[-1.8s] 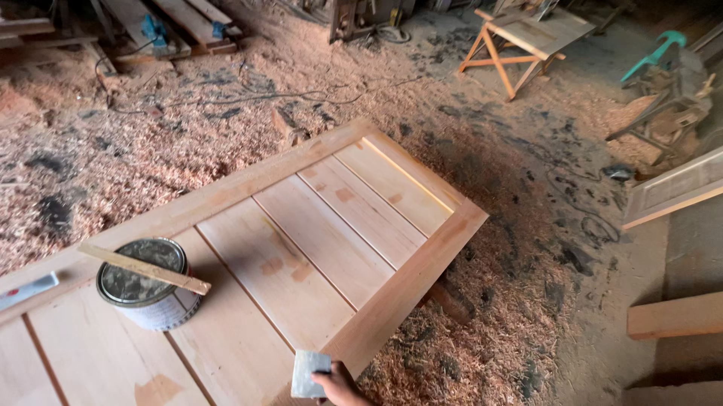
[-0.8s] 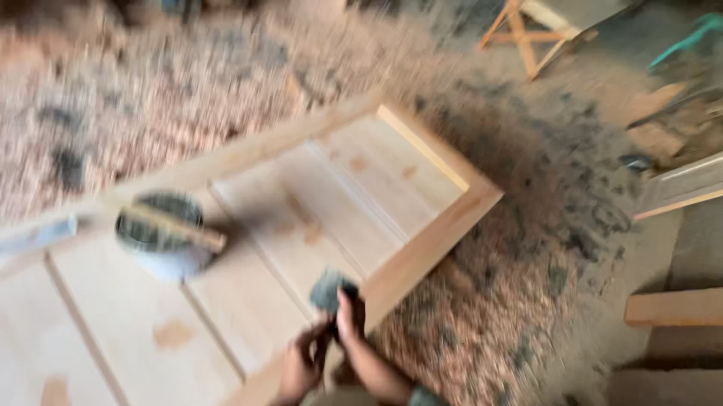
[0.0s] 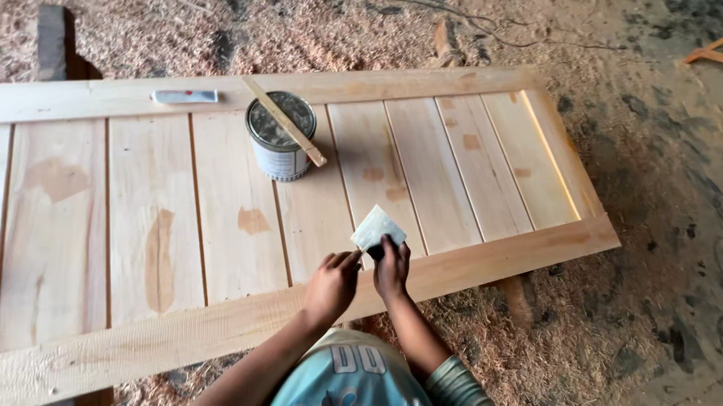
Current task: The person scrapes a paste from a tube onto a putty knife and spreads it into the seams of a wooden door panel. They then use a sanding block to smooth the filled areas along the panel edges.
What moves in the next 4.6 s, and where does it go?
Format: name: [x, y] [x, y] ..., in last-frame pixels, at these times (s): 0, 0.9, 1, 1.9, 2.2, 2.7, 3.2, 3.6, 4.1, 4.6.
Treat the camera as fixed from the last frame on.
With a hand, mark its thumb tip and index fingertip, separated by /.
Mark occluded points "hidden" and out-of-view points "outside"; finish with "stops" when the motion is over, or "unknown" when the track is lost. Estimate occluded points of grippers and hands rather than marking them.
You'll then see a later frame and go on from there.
square metal scraper blade: [378, 231] [381, 220] [387, 228] [398, 225] [402, 225] [406, 216] [422, 222] [414, 215] [431, 209] [439, 201]
square metal scraper blade: hidden hidden [379, 237] hidden hidden hidden hidden [417, 227] [422, 220] [425, 217]
left hand: [356, 272]/[360, 254] [371, 264]/[369, 239] [374, 261]/[369, 235] [383, 242]/[384, 226] [386, 240]/[388, 227] [407, 244]/[403, 228] [403, 235]/[402, 231] [404, 239]/[402, 236] [402, 243]/[407, 229] [410, 234]/[410, 208]
right hand: [389, 238]/[386, 233] [391, 231]/[385, 230] [394, 233]/[386, 232] [400, 226]/[390, 225] [401, 228]/[398, 220] [417, 227]/[410, 225] [421, 227]/[417, 217] [417, 222]/[412, 219] [430, 220]/[429, 220] [441, 213]/[440, 219]

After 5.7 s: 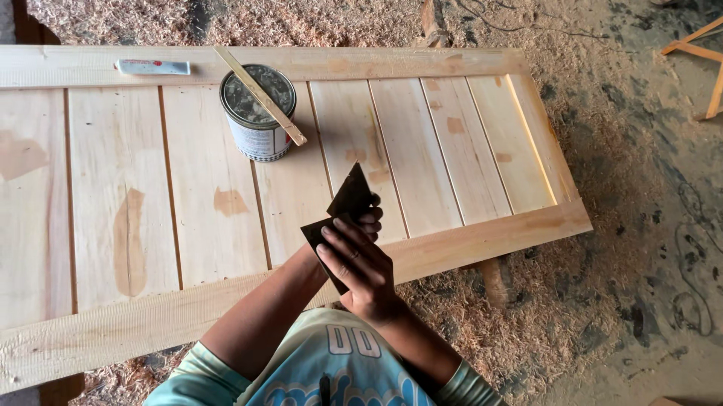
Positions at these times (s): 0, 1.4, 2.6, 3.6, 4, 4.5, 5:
square metal scraper blade: [328, 247] [328, 247] [440, 252] [479, 276] [478, 264] [473, 266] [475, 259]
square metal scraper blade: [351, 194] [360, 202] [443, 220] [473, 227] [493, 235] [469, 238] [445, 241]
left hand: [360, 194]/[371, 203] [364, 198]/[367, 206] [452, 224]/[445, 231] [456, 230]/[453, 225] [472, 249]/[479, 239] [453, 246]/[464, 244] [436, 248]/[437, 255]
right hand: [339, 260]/[325, 243] [329, 262]/[328, 231] [437, 266]/[446, 249] [473, 289]/[494, 266] [478, 286]/[495, 254] [474, 284]/[488, 255] [475, 282]/[486, 250]

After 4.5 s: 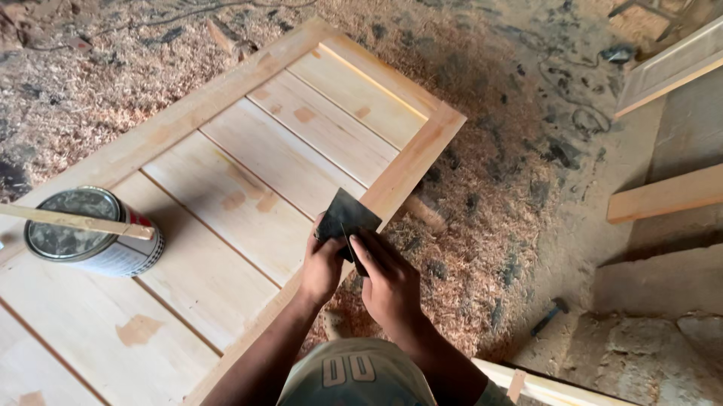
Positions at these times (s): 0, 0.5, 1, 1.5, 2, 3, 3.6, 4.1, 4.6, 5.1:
square metal scraper blade: [355, 253] [355, 241] [328, 262] [279, 287] outside outside outside [299, 342] [326, 269] [303, 282]
square metal scraper blade: [345, 220] [335, 237] [319, 254] [271, 326] [231, 401] outside outside [293, 349] [290, 335] [286, 362]
left hand: [340, 239]/[346, 228] [333, 250]/[341, 252] [330, 271]/[333, 262] [285, 333]/[275, 336] outside outside outside [314, 367]/[304, 343] [303, 357]/[276, 330] [271, 371]/[273, 363]
right hand: [371, 262]/[355, 235] [374, 256]/[355, 227] [354, 273]/[328, 248] [293, 295]/[263, 281] outside outside outside [315, 350]/[294, 330] [315, 266]/[308, 256] [291, 262]/[290, 286]

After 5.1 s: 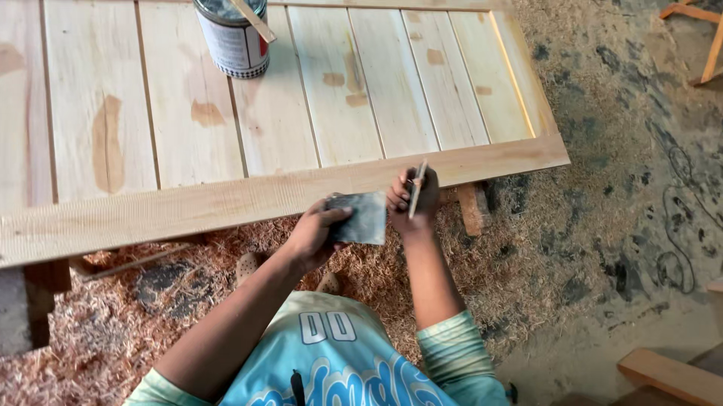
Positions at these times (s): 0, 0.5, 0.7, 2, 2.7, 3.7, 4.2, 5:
square metal scraper blade: [418, 188] [388, 223] [390, 233] [417, 227] [411, 247] [360, 252] [411, 230] [400, 257]
square metal scraper blade: [357, 218] [360, 226] [363, 227] [382, 222] hidden [348, 229] [357, 243] [369, 239]
left hand: [345, 211]/[348, 208] [353, 215]/[355, 210] [357, 215]/[361, 212] [382, 212]/[382, 196] [395, 256]/[405, 241] [346, 237]/[354, 243] [339, 229]/[347, 236] [359, 216]/[359, 220]
right hand: [427, 168]/[408, 180] [397, 194]/[385, 215] [399, 204]/[381, 218] [422, 199]/[425, 202] [419, 248]/[415, 250] [366, 271]/[360, 258] [427, 227]/[423, 222] [404, 242]/[403, 245]

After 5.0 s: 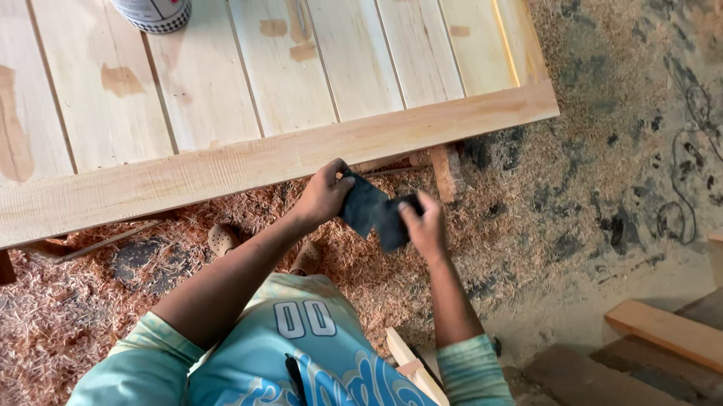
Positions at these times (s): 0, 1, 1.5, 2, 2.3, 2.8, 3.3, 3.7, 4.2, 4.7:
square metal scraper blade: [396, 222] [333, 236] [303, 190] [178, 146] [108, 137] [226, 107] [57, 113] [66, 151] [31, 147] [126, 103]
square metal scraper blade: [361, 203] [334, 216] [255, 185] [9, 174] [81, 227] [122, 215] [116, 234] [109, 236] [115, 232] [110, 212]
left hand: [351, 176]/[352, 179] [310, 195]/[312, 182] [239, 188]/[238, 174] outside [57, 233]/[66, 225] [103, 218]/[106, 210] [98, 231]/[101, 224] [82, 233]/[88, 224] [92, 231]/[100, 222] [90, 216]/[95, 202]
right hand: [402, 206]/[402, 208] [351, 219]/[352, 206] [308, 187]/[313, 170] [180, 146]/[176, 133] [105, 134]/[113, 127] [220, 103]/[225, 99] [48, 112]/[57, 106] [42, 137]/[28, 126] [9, 133]/outside [121, 92]/[120, 71]

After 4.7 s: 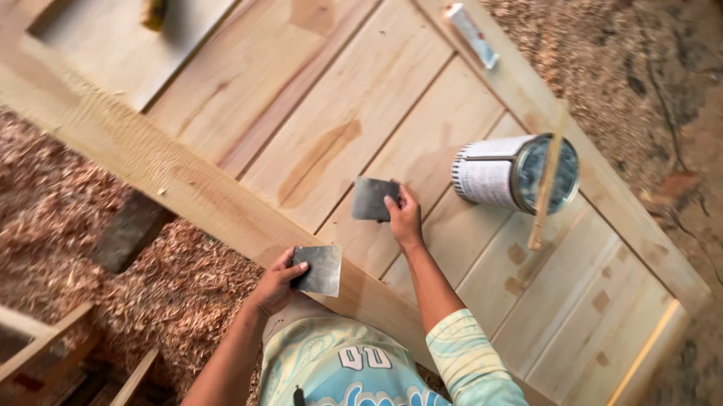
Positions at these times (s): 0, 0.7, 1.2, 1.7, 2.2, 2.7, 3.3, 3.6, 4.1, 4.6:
square metal scraper blade: [375, 200] [359, 248] stops
square metal scraper blade: [316, 270] [368, 287] [349, 278] [379, 276] [384, 268] [384, 267] [383, 245] [389, 246] [400, 252] [449, 217]
flat wooden stirring stick: [549, 175] [575, 210] [689, 278] outside [673, 213] outside [681, 345] outside [608, 283] [710, 336]
round metal can lid: [546, 174] [546, 174] [546, 174] [546, 174] [523, 165] [579, 255] [453, 270] stops
left hand: [305, 264]/[310, 252] [363, 273]/[370, 268] [343, 267]/[353, 258] [374, 266]/[382, 257] [379, 258]/[386, 254] [377, 259]/[384, 251] [370, 236]/[377, 233] [370, 234]/[378, 230] [384, 236]/[391, 236] [436, 203]/[439, 204]
right hand: [384, 197]/[391, 182] [519, 203]/[534, 199] [625, 238]/[613, 228] [610, 223]/[618, 215] [555, 190]/[570, 193] [652, 309]/[652, 312] [560, 310]/[551, 299] [601, 291]/[596, 275] [531, 235]/[519, 223] [643, 291]/[644, 276]

